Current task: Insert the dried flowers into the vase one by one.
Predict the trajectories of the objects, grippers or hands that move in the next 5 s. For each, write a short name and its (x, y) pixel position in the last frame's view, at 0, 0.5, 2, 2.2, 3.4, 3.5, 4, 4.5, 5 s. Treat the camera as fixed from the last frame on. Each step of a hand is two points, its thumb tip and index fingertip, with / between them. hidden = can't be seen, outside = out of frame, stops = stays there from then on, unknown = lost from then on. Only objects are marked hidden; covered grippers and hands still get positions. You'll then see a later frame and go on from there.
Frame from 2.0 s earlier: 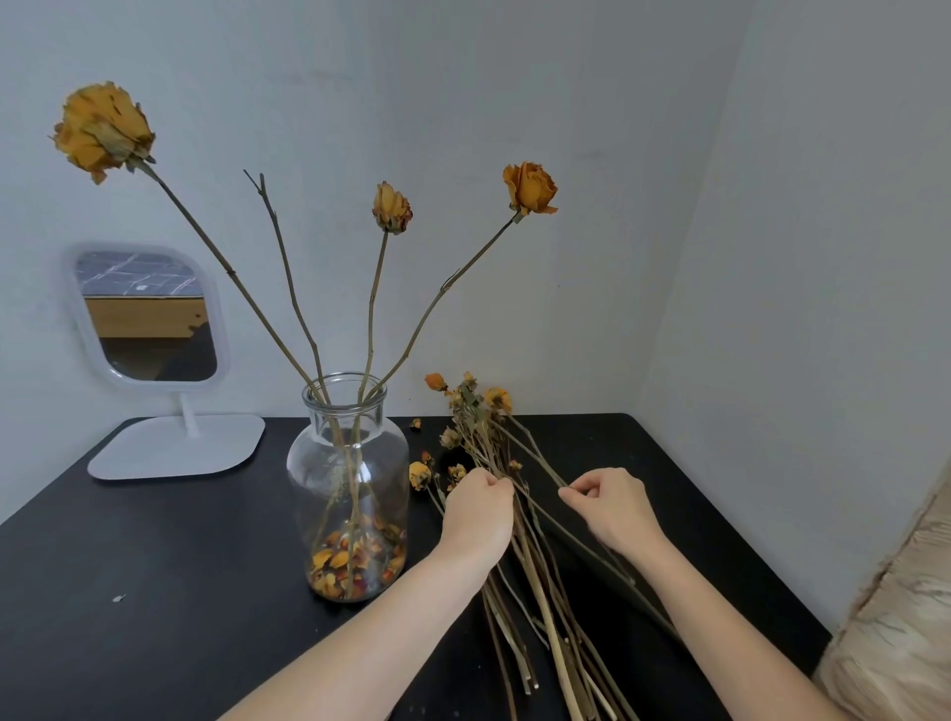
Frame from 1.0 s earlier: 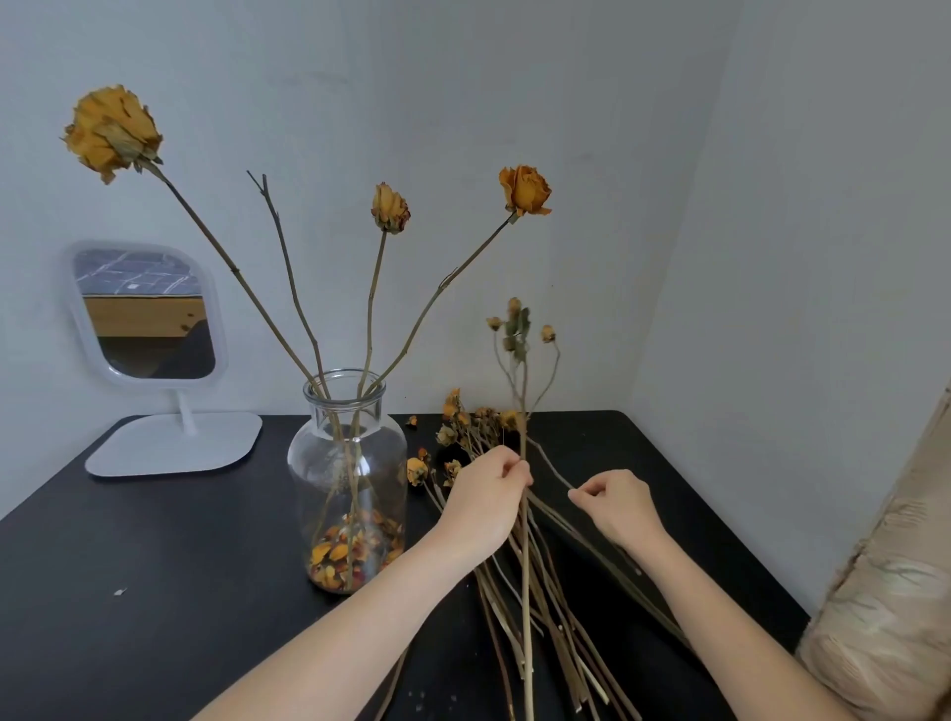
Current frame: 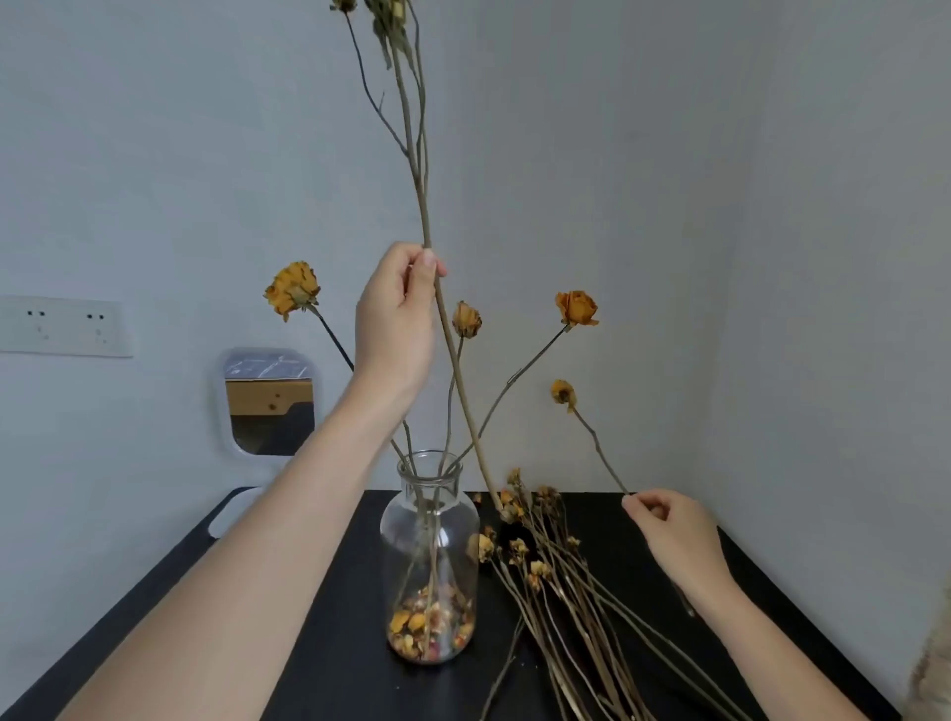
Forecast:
leafy dried stem with several buds: (423, 216) (390, 221) (411, 392) stops
dried yellow rose with dangling petal: (624, 491) (616, 489) (628, 389) (618, 363) (512, 401) (511, 397) (484, 431) stops
left hand: (424, 248)/(450, 270) (384, 248)/(404, 262) (458, 505)/(442, 472) (475, 502)/(446, 465) (496, 497)/(472, 464) (495, 497)/(470, 468) (494, 497)/(471, 464) (486, 486)/(462, 455) (471, 601)/(433, 571)
right hand: (625, 499)/(622, 500) (618, 497)/(615, 502) (570, 433)/(562, 443) (542, 410)/(533, 420) (478, 412)/(480, 417) (495, 391)/(494, 404) (473, 418)/(476, 438) (505, 453)/(505, 454) (557, 575)/(557, 577)

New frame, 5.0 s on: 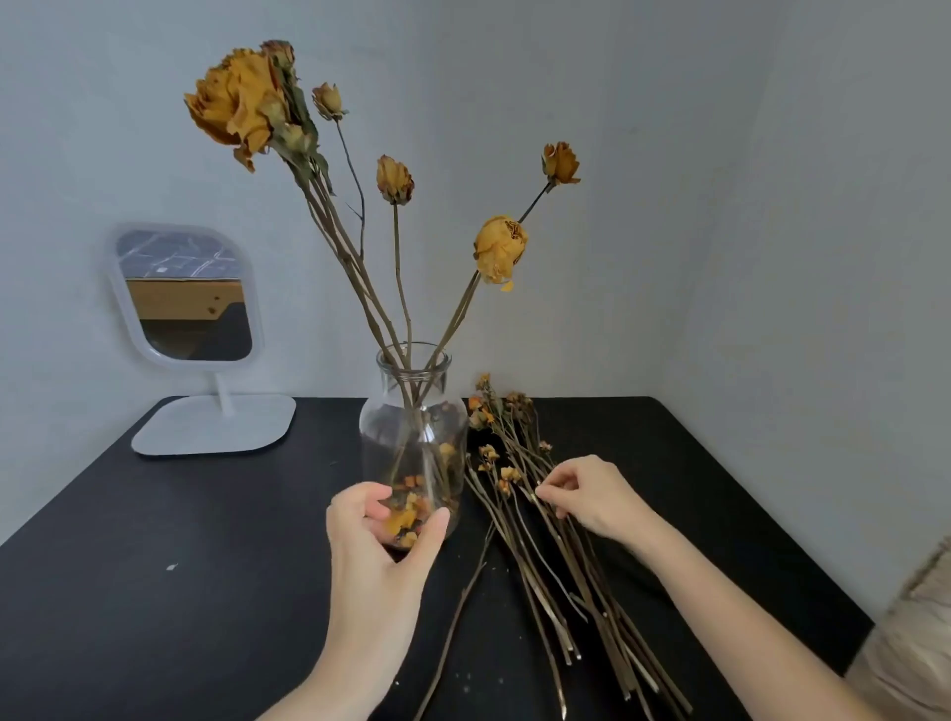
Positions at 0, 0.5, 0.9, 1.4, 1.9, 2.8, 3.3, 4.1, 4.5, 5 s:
small dried yellow rose: hidden hidden (530, 554) (528, 547) (535, 507) (392, 228) (388, 259) (406, 377) (382, 354) (382, 354)
thin forked stem with tiny red bud: hidden hidden (559, 528) (578, 495) (602, 487) (594, 429) (585, 430) (582, 322) (631, 232) (482, 281)
left hand: (443, 519)/(399, 491) (512, 550)/(510, 537) (507, 527)/(507, 538) (513, 512)/(507, 528) (529, 471)/(528, 498) (400, 234)/(415, 248) (396, 269)/(405, 278) (414, 367)/(394, 350) (457, 396)/(413, 363) (436, 393)/(411, 352)
right hand: (534, 485)/(532, 486) (508, 517)/(516, 538) (537, 492)/(538, 516) (566, 466)/(559, 468) (587, 446)/(586, 446) (587, 396)/(584, 397) (576, 405)/(574, 401) (583, 303)/(578, 303) (626, 223)/(624, 225) (465, 284)/(464, 291)

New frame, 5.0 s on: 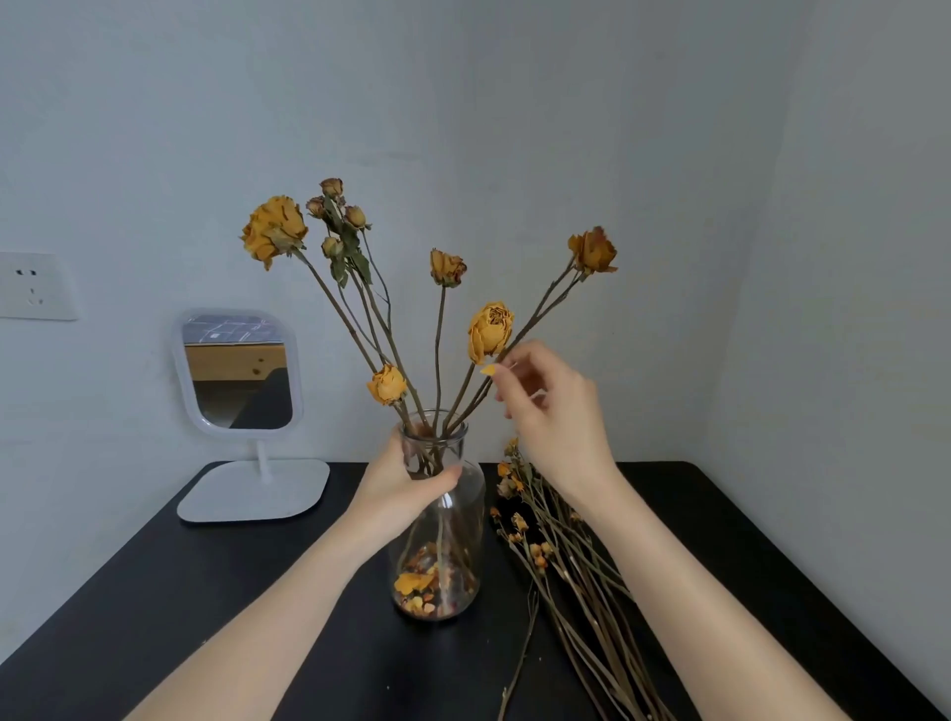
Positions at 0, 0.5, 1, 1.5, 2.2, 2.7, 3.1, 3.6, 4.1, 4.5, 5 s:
thin forked stem with tiny red bud: (505, 364) (489, 384) (430, 403) (425, 417) (412, 399) stops
short dried sprig with pale buds: hidden hidden hidden hidden hidden hidden (542, 584) (550, 576) (515, 451) (292, 286) (345, 310)
dried stem with dark red bud: hidden hidden hidden hidden hidden hidden (604, 575) (615, 553) (621, 525) (607, 521) (605, 521)
left hand: (463, 465)/(439, 423) (466, 465)/(442, 421) (464, 469)/(439, 422) (464, 469)/(440, 416) (457, 608)/(457, 634) (527, 613)/(524, 628) (551, 575)/(529, 578) (539, 558)/(538, 589) (517, 465)/(519, 478) (331, 317)/(339, 328) (376, 335)/(380, 343)
right hand: (490, 365)/(489, 372) (477, 368)/(481, 378) (417, 405)/(423, 406) (419, 404)/(418, 399) (557, 549)/(557, 546) (546, 590)/(548, 596) (583, 553)/(584, 560) (602, 541)/(601, 546) (611, 506)/(610, 510) (595, 501)/(593, 506) (593, 504)/(591, 510)

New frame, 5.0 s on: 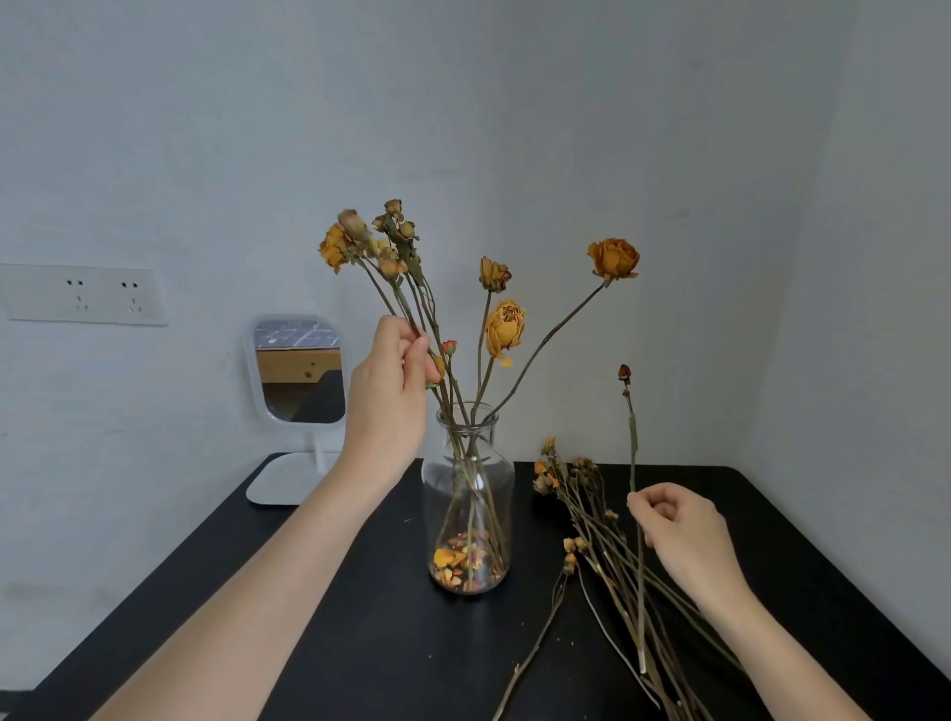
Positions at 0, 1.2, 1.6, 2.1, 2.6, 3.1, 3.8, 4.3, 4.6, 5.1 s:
short dried sprig with pale buds: (401, 309) (467, 408) (425, 394) stops
dried stem with dark red bud: (636, 513) (611, 465) (636, 342) (616, 312) (633, 348) (535, 352) (491, 385) (477, 399) (472, 405) (444, 405)
left hand: (423, 333)/(427, 341) (463, 411)/(459, 403) (503, 452)/(455, 421) (491, 447)/(459, 417) (495, 444)/(458, 415) (481, 455)/(461, 421) (479, 448)/(448, 405) (485, 448)/(457, 418) (479, 451)/(462, 420) (452, 457)/(398, 422)
right hand: (624, 496)/(622, 502) (605, 456)/(598, 459) (616, 354)/(606, 358) (597, 325)/(583, 330) (603, 358)/(591, 362) (527, 361)/(516, 364) (477, 381)/(482, 390) (466, 398)/(464, 401) (462, 398)/(462, 397) (493, 412)/(492, 403)

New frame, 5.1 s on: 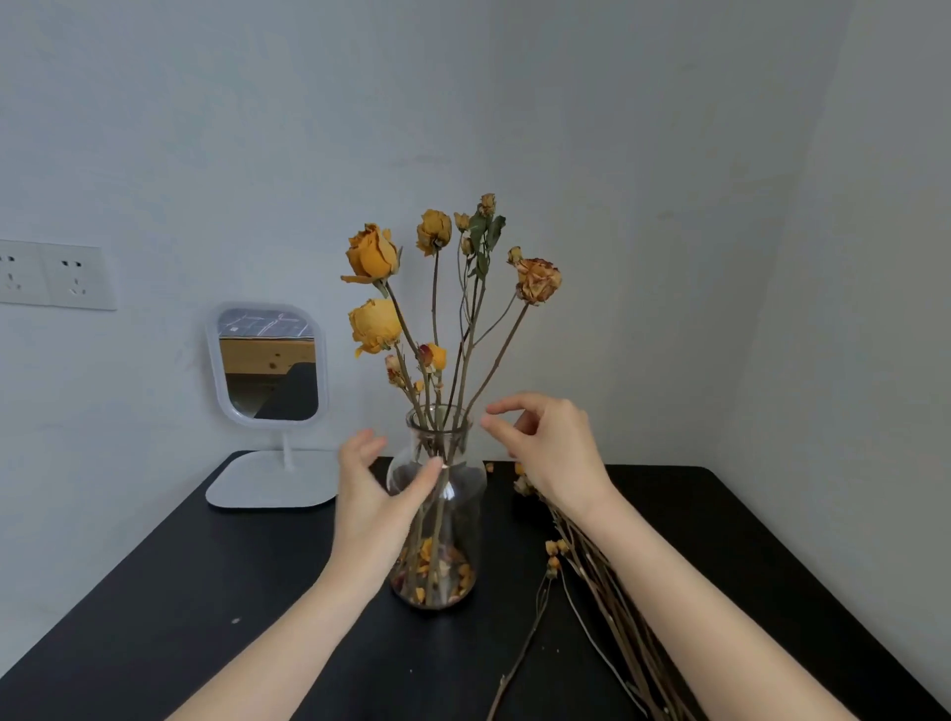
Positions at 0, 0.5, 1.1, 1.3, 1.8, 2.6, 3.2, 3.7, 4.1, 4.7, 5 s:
dried stem with pink-orange buds: (533, 627) (533, 627) (509, 659) (503, 641) (494, 586) (495, 338) (475, 358) (472, 350) (458, 368) (470, 394) (470, 394)
short thin stem with small yellow bud: (584, 624) (584, 624) (584, 624) (579, 628) (574, 583) (568, 518) (557, 516) (548, 518) (540, 515) (572, 363) (542, 356)
left hand: (440, 462)/(381, 423) (546, 600)/(528, 589) (522, 592)/(514, 611) (511, 569)/(503, 595) (508, 509)/(505, 531) (499, 314)/(504, 312) (467, 331)/(473, 334) (473, 333)/(470, 338) (458, 364)/(453, 376) (467, 463)/(410, 427) (473, 448)/(441, 415)
right hand: (484, 415)/(482, 405) (611, 560)/(611, 553) (566, 595)/(572, 588) (569, 622)/(582, 618) (562, 573)/(583, 600) (562, 508)/(555, 516) (550, 506)/(545, 516) (540, 512)/(535, 520) (533, 510)/(530, 517) (550, 387)/(556, 384) (525, 371)/(527, 373)

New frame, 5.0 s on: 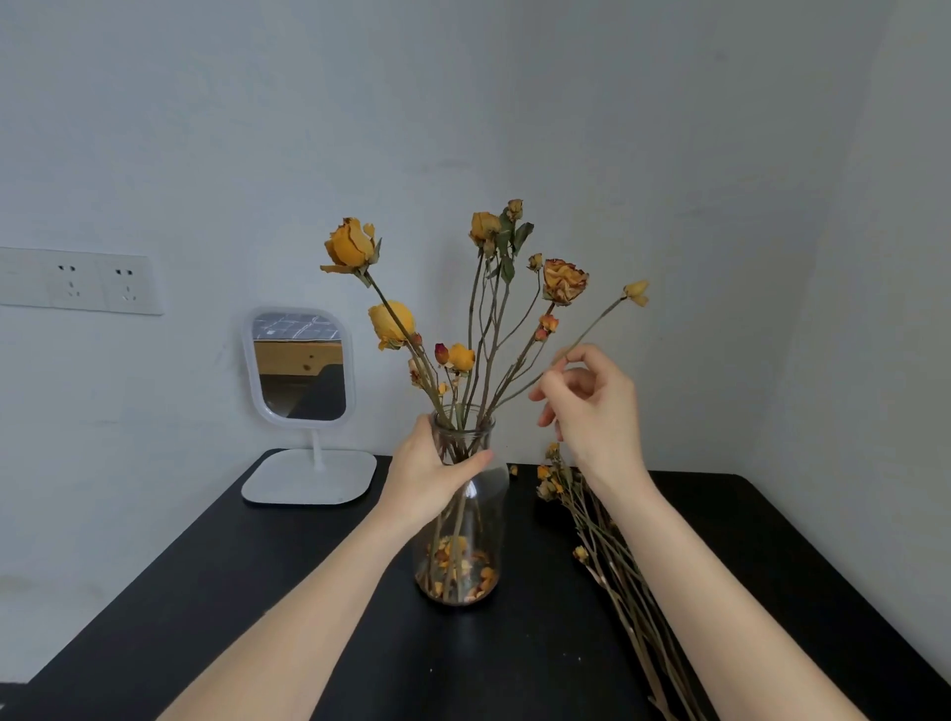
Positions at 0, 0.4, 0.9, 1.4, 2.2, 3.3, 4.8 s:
short thin stem with small yellow bud: (562, 358) (503, 387) (495, 412) (480, 430) (467, 445) (467, 445) hidden
long-stemmed dried orange rose: hidden hidden hidden hidden hidden (631, 586) (646, 380)
long dried stem with greenish bud: hidden hidden hidden hidden (684, 612) (664, 597) (740, 502)
left hand: (493, 450)/(462, 417) (490, 456)/(465, 416) (490, 456)/(464, 415) (489, 456)/(463, 417) (541, 615)/(536, 622) (630, 548)/(619, 563) (647, 361)/(640, 351)
right hand: (544, 373)/(546, 375) (491, 402)/(490, 405) (487, 400)/(487, 401) (483, 412)/(486, 402) (678, 537)/(679, 531) (640, 561)/(639, 573) (712, 464)/(699, 479)

